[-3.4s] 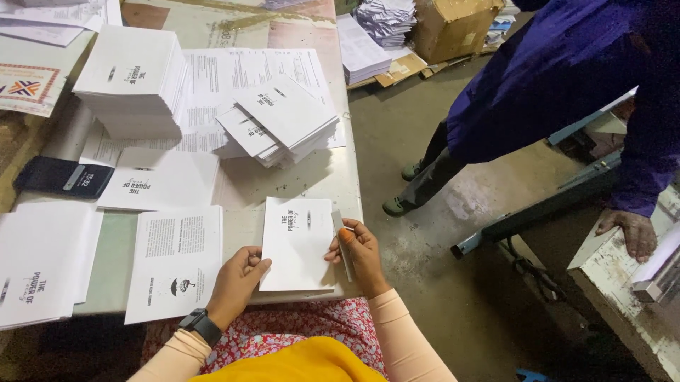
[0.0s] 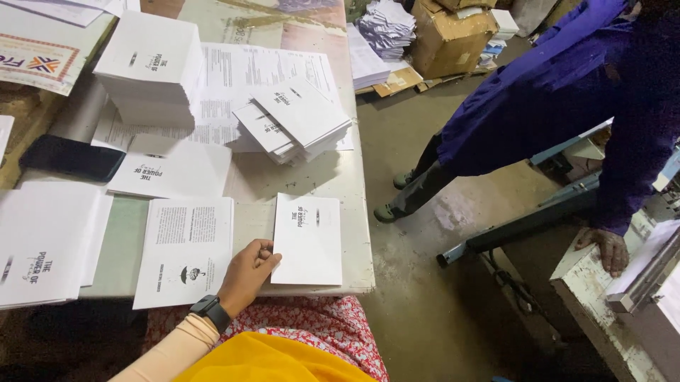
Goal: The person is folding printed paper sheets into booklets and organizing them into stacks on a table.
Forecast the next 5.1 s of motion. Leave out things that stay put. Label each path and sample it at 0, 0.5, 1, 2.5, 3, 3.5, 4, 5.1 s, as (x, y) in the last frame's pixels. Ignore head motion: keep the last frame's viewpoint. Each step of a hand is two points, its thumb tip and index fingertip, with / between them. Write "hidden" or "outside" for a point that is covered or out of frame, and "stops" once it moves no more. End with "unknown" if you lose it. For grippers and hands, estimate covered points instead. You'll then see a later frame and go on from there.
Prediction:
flat folding stick: hidden hidden (647, 236) (410, 130) (345, 253) (344, 257) (336, 255) (234, 264)
folded sheet with title page: (308, 240) (307, 239) (308, 240) (310, 243) (309, 234) (323, 233) (321, 232) (328, 228)
left hand: (278, 255)/(273, 248) (276, 256)/(272, 249) (278, 256)/(274, 249) (284, 265)/(277, 253) (282, 262)/(279, 250) (299, 259)/(291, 246) (232, 265)/(230, 249) (125, 289)/(131, 270)

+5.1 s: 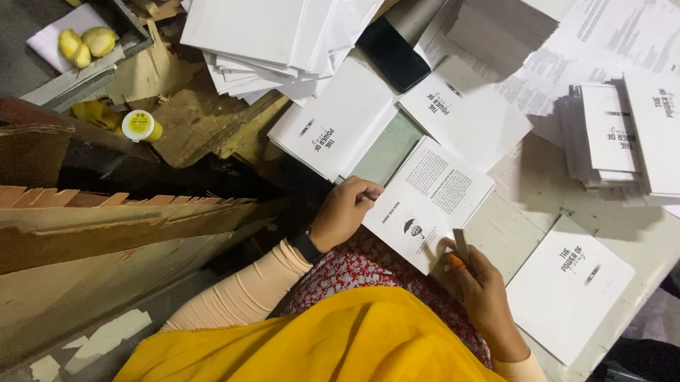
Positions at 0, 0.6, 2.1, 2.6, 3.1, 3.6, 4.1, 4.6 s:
flat folding stick: (463, 255) (522, 281) (522, 329) (518, 295) (489, 332) (591, 313) (574, 305) (574, 303)
folded sheet with umbrella picture: (428, 204) (467, 218) (520, 250) (497, 237) (499, 239) (537, 275) stops
left hand: (368, 202)/(381, 190) (431, 228)/(438, 208) (460, 267)/(450, 264) (455, 251)/(441, 257) (451, 259)/(434, 268) (468, 297)/(507, 274) (467, 288)/(492, 272) (474, 298)/(502, 295)
right hand: (453, 258)/(445, 243) (497, 263)/(502, 250) (508, 306)/(501, 267) (505, 286)/(480, 238) (499, 328)/(462, 281) (525, 293)/(547, 296) (524, 308)/(557, 290) (525, 309)/(561, 294)

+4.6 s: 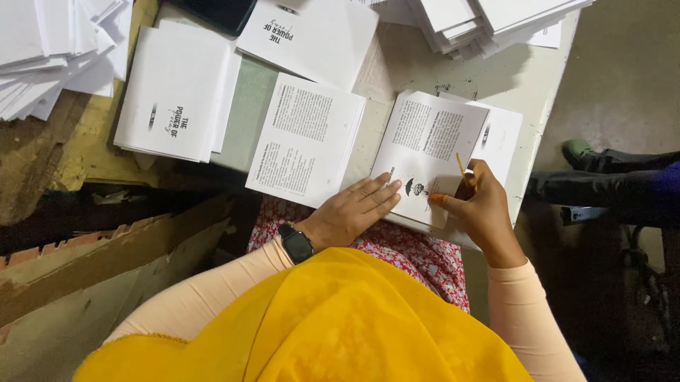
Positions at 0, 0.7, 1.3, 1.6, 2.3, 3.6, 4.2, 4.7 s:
flat folding stick: (464, 175) (417, 195) (385, 158) (385, 141) (357, 217) (404, 85) (384, 174) (411, 233)
folded sheet with umbrella picture: (427, 160) (415, 162) (415, 160) (412, 165) (415, 164) (411, 161) (416, 158) (418, 166)
left hand: (381, 214)/(402, 199) (391, 225)/(400, 211) (394, 221)/(390, 215) (401, 223)/(400, 218) (392, 227)/(391, 224) (375, 221)/(398, 204) (378, 143)/(389, 148) (382, 147)/(388, 148)
right hand: (427, 201)/(455, 172) (413, 197)/(416, 164) (393, 150)/(379, 132) (395, 131)/(381, 114) (366, 223)/(355, 223) (404, 87)/(415, 88) (381, 172)/(381, 181) (358, 250)/(367, 239)

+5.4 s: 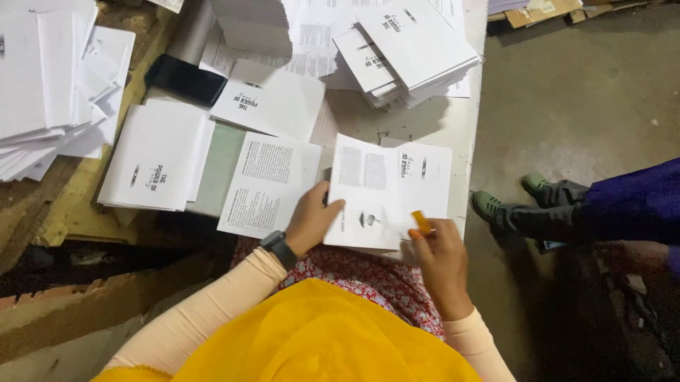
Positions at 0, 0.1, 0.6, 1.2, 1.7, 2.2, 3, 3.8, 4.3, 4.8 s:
flat folding stick: (423, 224) (440, 221) (383, 219) (387, 253) (504, 242) (495, 232) (481, 218) (329, 230) hidden hidden
folded sheet with title page: (420, 189) (420, 189) (413, 190) (411, 203) (439, 187) (439, 198) hidden hidden hidden hidden
folded sheet with umbrella picture: (364, 193) (349, 186) (297, 178) (297, 180) (305, 179) (390, 181) (432, 195) stops
folded text sheet with dark picture: (270, 186) (270, 186) (270, 186) (270, 186) (270, 186) (270, 186) (270, 186) (269, 186) (262, 184) (253, 181)
left hand: (348, 202)/(342, 194) (337, 198)/(330, 191) (272, 190)/(274, 179) (268, 193)/(271, 179) (284, 190)/(283, 176) (395, 211)/(392, 187) (308, 217)/(317, 202) (235, 220)/(221, 209) (228, 224)/(214, 202) (216, 220)/(205, 201)
right hand: (409, 233)/(421, 227) (423, 230)/(438, 225) (364, 228)/(385, 201) (382, 258)/(383, 235) (469, 233)/(489, 222) (426, 238)/(404, 214) (450, 214)/(469, 198) (317, 234)/(316, 212) (292, 234)/(285, 216) (277, 234)/(270, 210)

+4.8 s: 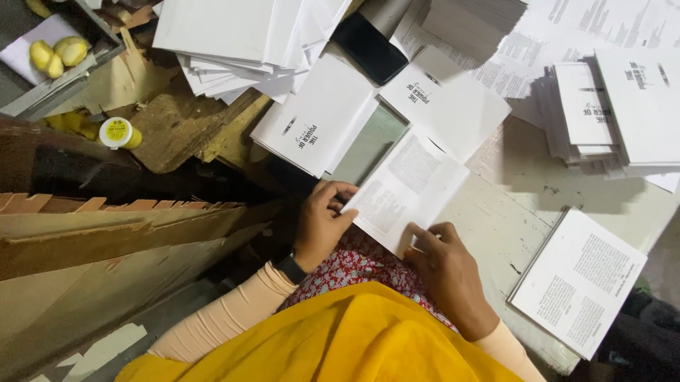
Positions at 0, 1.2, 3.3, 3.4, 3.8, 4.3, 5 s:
flat folding stick: hidden (519, 287) (622, 335) (616, 334) (609, 328) (607, 322) (610, 333)
folded text sheet with dark picture: (407, 191) (480, 231) (580, 281) (574, 279) (575, 274) (574, 268) (581, 282)
folded text sheet with small drawing: hidden (416, 193) (416, 193) (416, 193) (391, 186) (389, 184) (397, 189)
left hand: (355, 212)/(356, 192) (447, 283)/(457, 281) unknown
right hand: (408, 253)/(410, 226) (477, 274)/(472, 266) (613, 338)/(629, 321) (605, 335)/(623, 320) (597, 330)/(617, 315) (592, 317)/(620, 309) (597, 323)/(617, 311)

